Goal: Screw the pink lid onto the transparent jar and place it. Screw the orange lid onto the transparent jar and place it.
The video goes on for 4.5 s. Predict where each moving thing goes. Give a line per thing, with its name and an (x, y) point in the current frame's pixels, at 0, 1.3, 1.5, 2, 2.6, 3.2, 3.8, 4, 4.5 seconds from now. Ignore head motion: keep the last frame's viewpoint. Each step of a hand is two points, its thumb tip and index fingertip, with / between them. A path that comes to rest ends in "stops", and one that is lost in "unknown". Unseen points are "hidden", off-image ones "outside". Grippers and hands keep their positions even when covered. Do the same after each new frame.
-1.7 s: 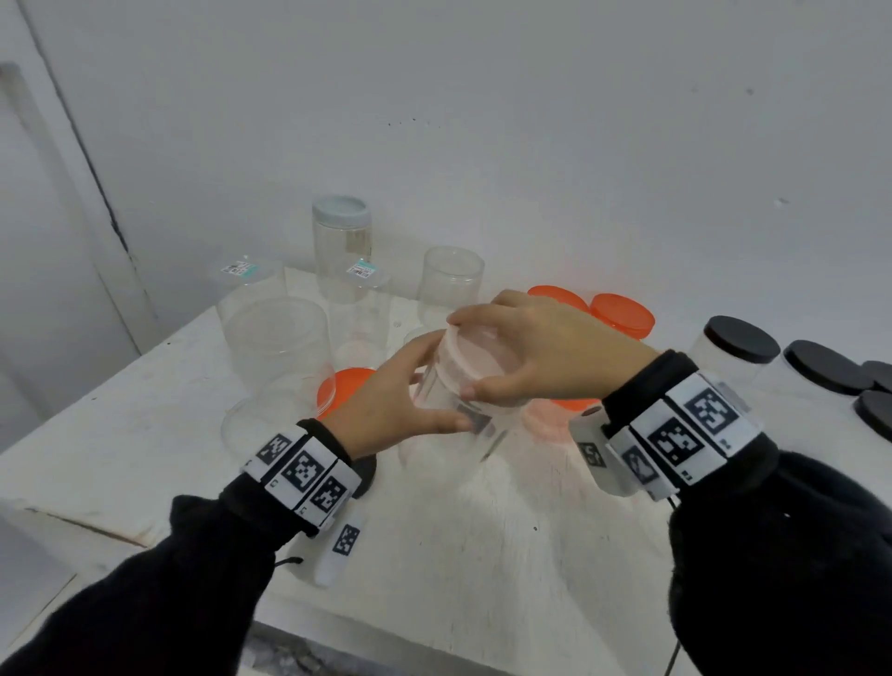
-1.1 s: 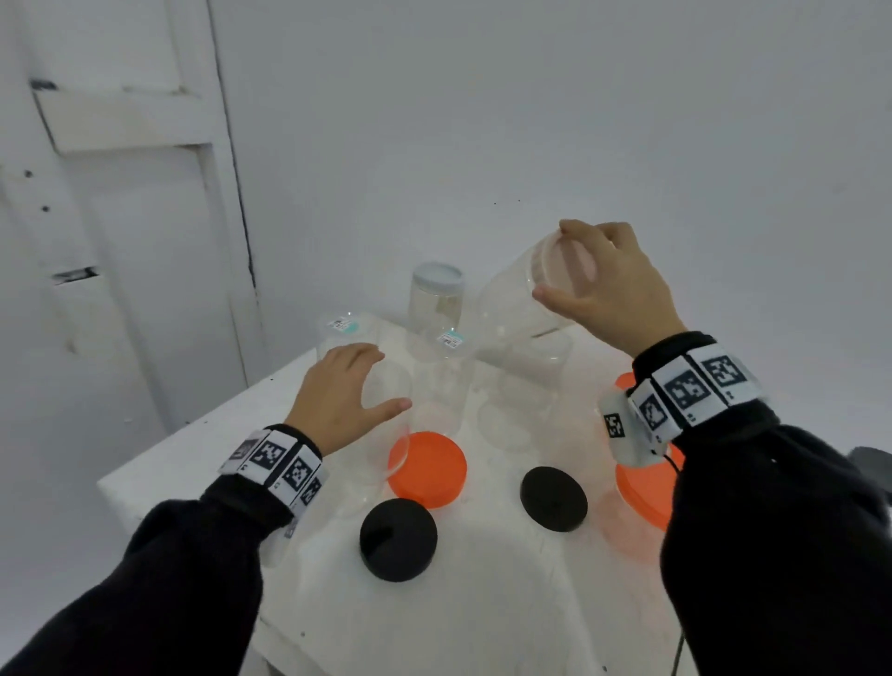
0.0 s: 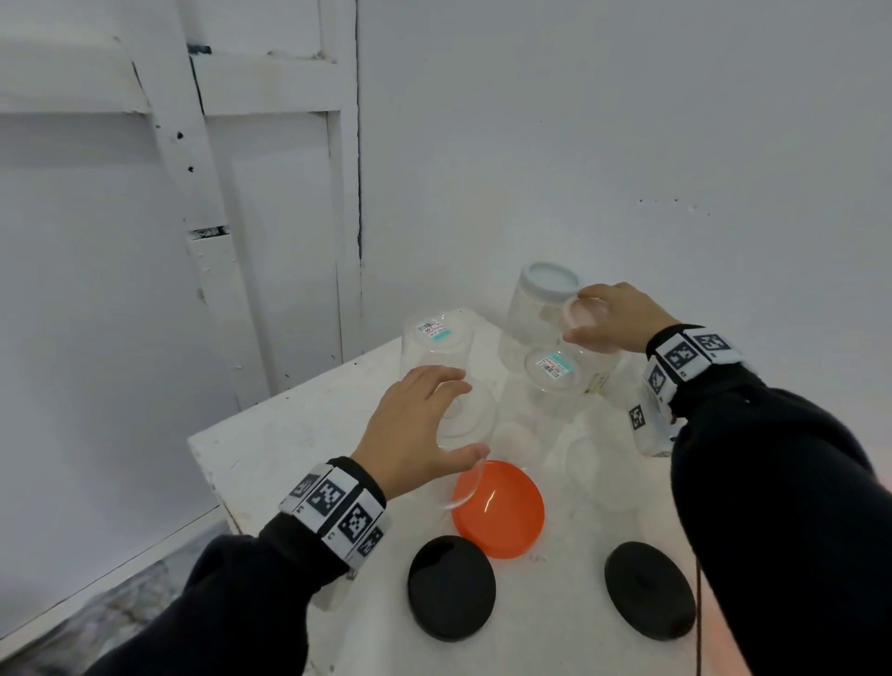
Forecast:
orange lid: (498, 509) (498, 509) (498, 509) (498, 509) (498, 509) (498, 509) (555, 574) (564, 585) (580, 573)
left hand: (487, 446)/(473, 384) (488, 446)/(467, 380) (560, 492)/(549, 428) (649, 653)/(678, 574) (658, 665)/(677, 604) (564, 595)/(565, 507) (558, 636)/(590, 570) (556, 630)/(599, 542) (560, 625)/(610, 521)
right hand: (564, 334)/(580, 292) (759, 414)/(757, 374) (848, 560)/(833, 502) outside outside outside outside/(666, 620) outside/(668, 624) outside/(696, 629)

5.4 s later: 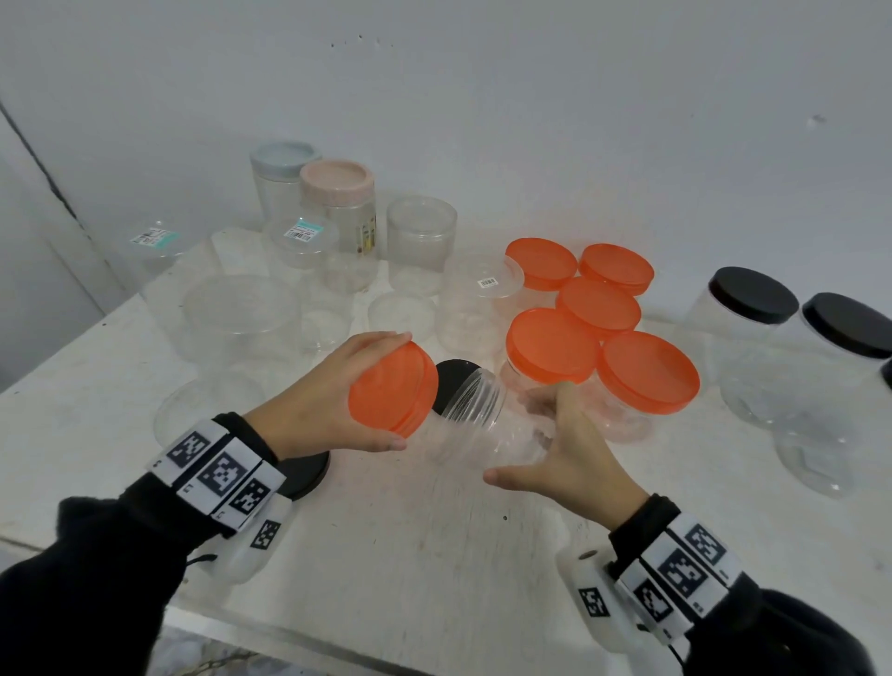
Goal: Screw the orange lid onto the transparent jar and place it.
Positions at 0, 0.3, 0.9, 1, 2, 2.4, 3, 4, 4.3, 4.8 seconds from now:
orange lid: (393, 389) (400, 387) (417, 389) (422, 391) (499, 434) (482, 433) (466, 438) stops
short wide transparent jar: (488, 425) (495, 426) (503, 447) (500, 446) (495, 469) (481, 467) (461, 466) stops
left hand: (410, 450)/(416, 334) (416, 445)/(423, 331) (429, 449)/(431, 331) (433, 451)/(434, 333) (508, 497)/(509, 391) (477, 514)/(468, 357) (461, 490)/(461, 390) (461, 494)/(466, 396) stops
right hand: (480, 480)/(522, 401) (481, 485)/(526, 380) (499, 502)/(529, 397) (500, 500)/(523, 399) (480, 501)/(498, 392) (496, 516)/(524, 369) (470, 487)/(436, 372) (519, 480)/(416, 415) (519, 481)/(414, 417) (466, 498)/(431, 385)

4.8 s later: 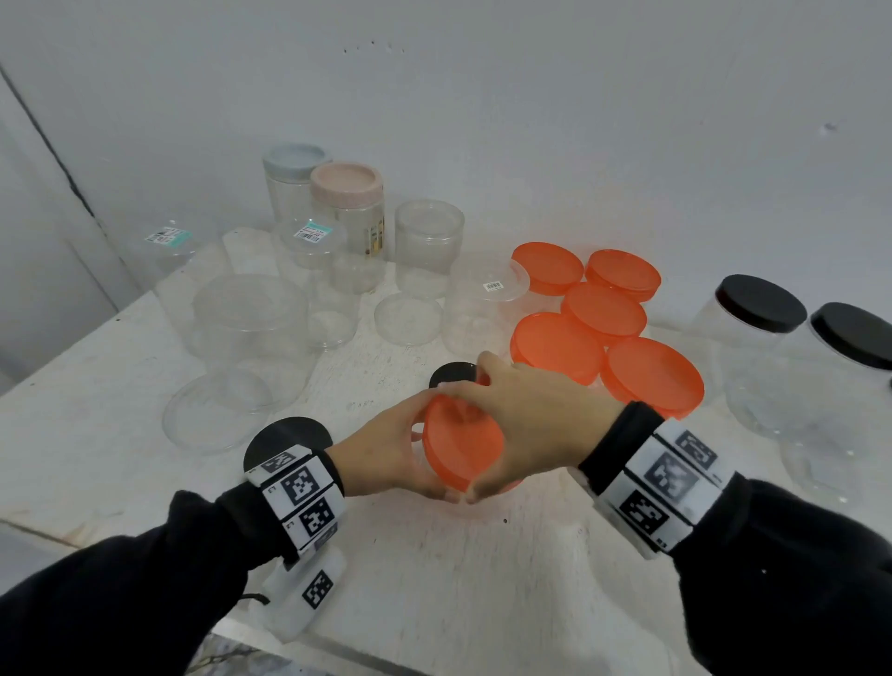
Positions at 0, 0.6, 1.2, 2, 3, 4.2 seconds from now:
orange lid: (468, 442) (470, 443) (471, 445) (472, 446) (473, 445) (514, 448)
short wide transparent jar: (466, 470) (467, 472) (466, 475) (467, 475) (469, 476) (507, 478)
left hand: (459, 495)/(467, 399) (467, 500)/(465, 396) (465, 501)/(467, 393) (460, 497)/(466, 396) (463, 498)/(464, 395) (497, 489)/(505, 403)
right hand: (465, 499)/(433, 386) (445, 487)/(437, 376) (490, 497)/(417, 414) (483, 505)/(417, 408) (465, 508)/(418, 401) (510, 510)/(489, 418)

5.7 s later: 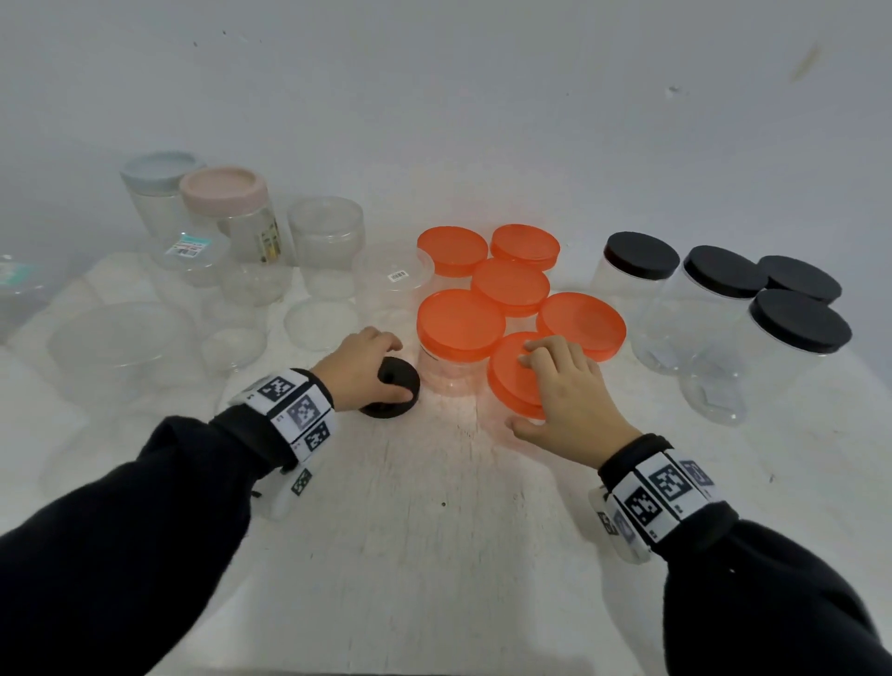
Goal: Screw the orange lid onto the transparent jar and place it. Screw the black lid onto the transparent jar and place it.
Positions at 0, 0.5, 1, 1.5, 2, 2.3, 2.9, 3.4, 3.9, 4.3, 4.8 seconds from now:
black lid: (392, 387) (400, 397) (366, 367) (48, 269) outside outside outside outside outside outside (111, 312)
tall transparent jar with sticker: (210, 300) (210, 300) (210, 300) (210, 300) (210, 300) (210, 300) (210, 300) (189, 291) (268, 298) (320, 320) (360, 387)
left hand: (411, 392)/(400, 344) (400, 433)/(409, 363) (389, 404)/(381, 320) (116, 323)/(50, 182) outside outside outside outside outside (33, 358)/(44, 234) (156, 369)/(174, 247)
right hand: (509, 432)/(526, 375) (509, 431)/(527, 378) (453, 377)/(479, 353) (284, 320)/(284, 271) (175, 372)/(97, 309) (159, 391)/(113, 338) (138, 262)/(136, 225) (160, 294)/(134, 231) (260, 336)/(262, 250) (308, 361)/(347, 281) (354, 436)/(405, 368)

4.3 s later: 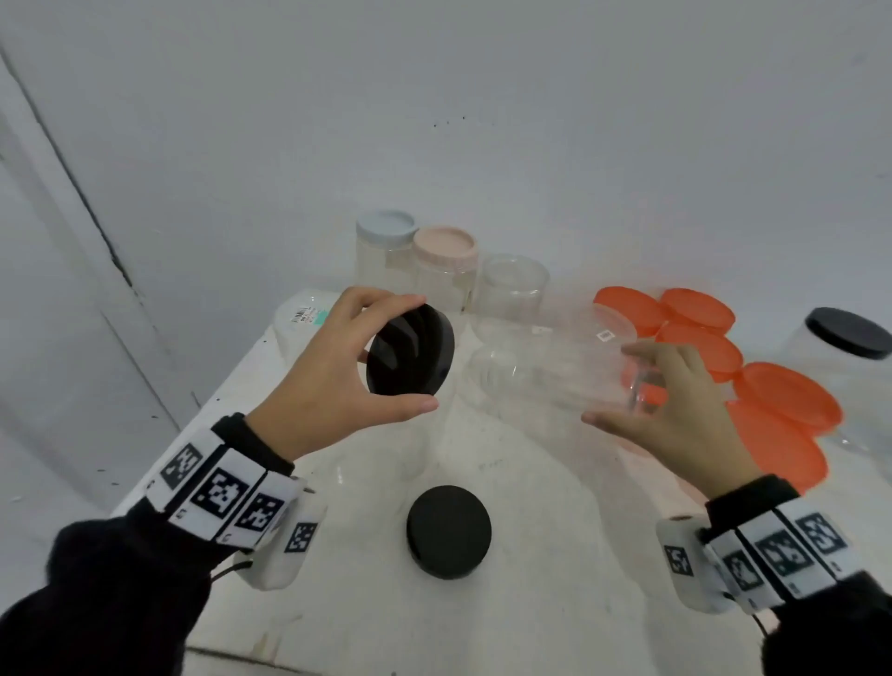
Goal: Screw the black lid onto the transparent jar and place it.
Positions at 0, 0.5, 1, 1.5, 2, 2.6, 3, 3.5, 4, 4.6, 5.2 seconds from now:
black lid: (410, 350) (521, 372) (598, 397) (620, 396) (633, 397) (689, 421) (695, 427) (675, 425) (671, 433) stops
tall transparent jar with sticker: (560, 376) (587, 443) (621, 462) (623, 457) (636, 456) (634, 475) (635, 480) (643, 481) (630, 482) stops
left hand: (433, 403)/(427, 296) (549, 426)/(535, 315) (634, 453)/(605, 337) (657, 449)/(623, 340) (666, 447)/(644, 347) (725, 466)/(696, 377) (738, 476)/(698, 380) (707, 508)/(624, 365) (690, 493)/(659, 405) (692, 495)/(658, 408) (700, 498)/(657, 414)
right hand: (584, 419)/(617, 346) (622, 496)/(663, 434) (650, 538)/(669, 469) (650, 547)/(668, 469) (651, 531)/(665, 439) (645, 521)/(646, 439) (639, 521)/(653, 433) (768, 484)/(730, 347) (680, 476)/(609, 385) (682, 476)/(621, 402) (698, 480)/(624, 408)

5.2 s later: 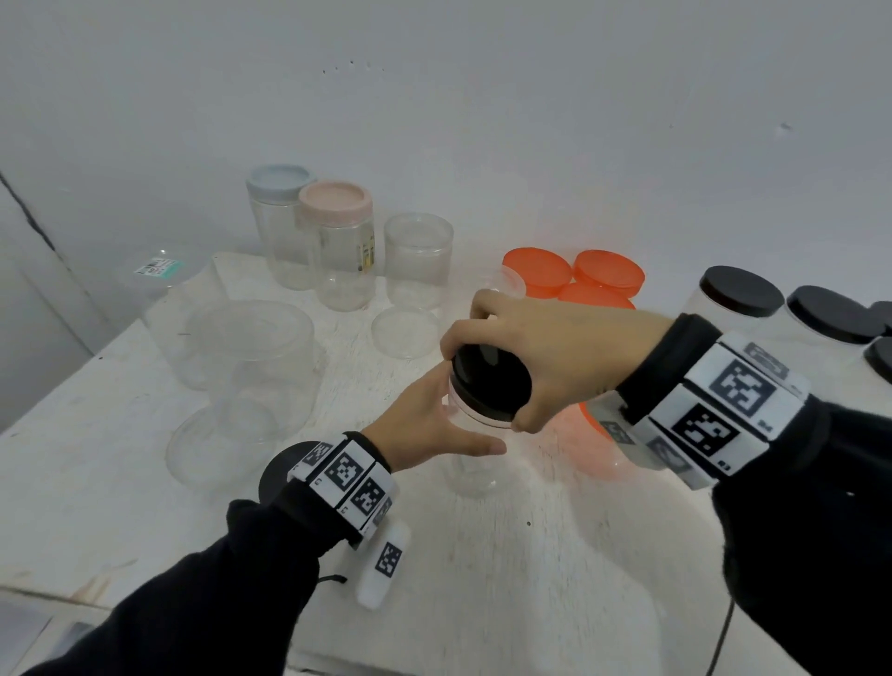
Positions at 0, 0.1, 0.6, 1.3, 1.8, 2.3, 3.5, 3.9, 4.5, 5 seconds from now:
black lid: (491, 379) (490, 384) (490, 377) (491, 383) (493, 389) (492, 391) (499, 387) (499, 391) (497, 394) (601, 442)
tall transparent jar with sticker: (481, 435) (480, 437) (482, 436) (483, 441) (484, 441) (484, 443) (488, 443) (487, 447) (487, 449) (588, 505)
left hand: (513, 444)/(499, 364) (511, 445)/(497, 366) (509, 442)/(494, 365) (511, 442)/(495, 366) (510, 445)/(496, 369) (514, 444)/(497, 368) (522, 446)/(506, 365) (520, 445)/(503, 367) (525, 449)/(504, 379) (578, 495)/(570, 425)
right hand: (504, 425)/(443, 355) (510, 427)/(439, 362) (476, 424)/(455, 352) (472, 424)/(460, 355) (505, 439)/(439, 374) (503, 435)/(438, 370) (457, 413)/(487, 356) (456, 413)/(458, 343) (459, 419)/(449, 353) (571, 478)/(543, 393)

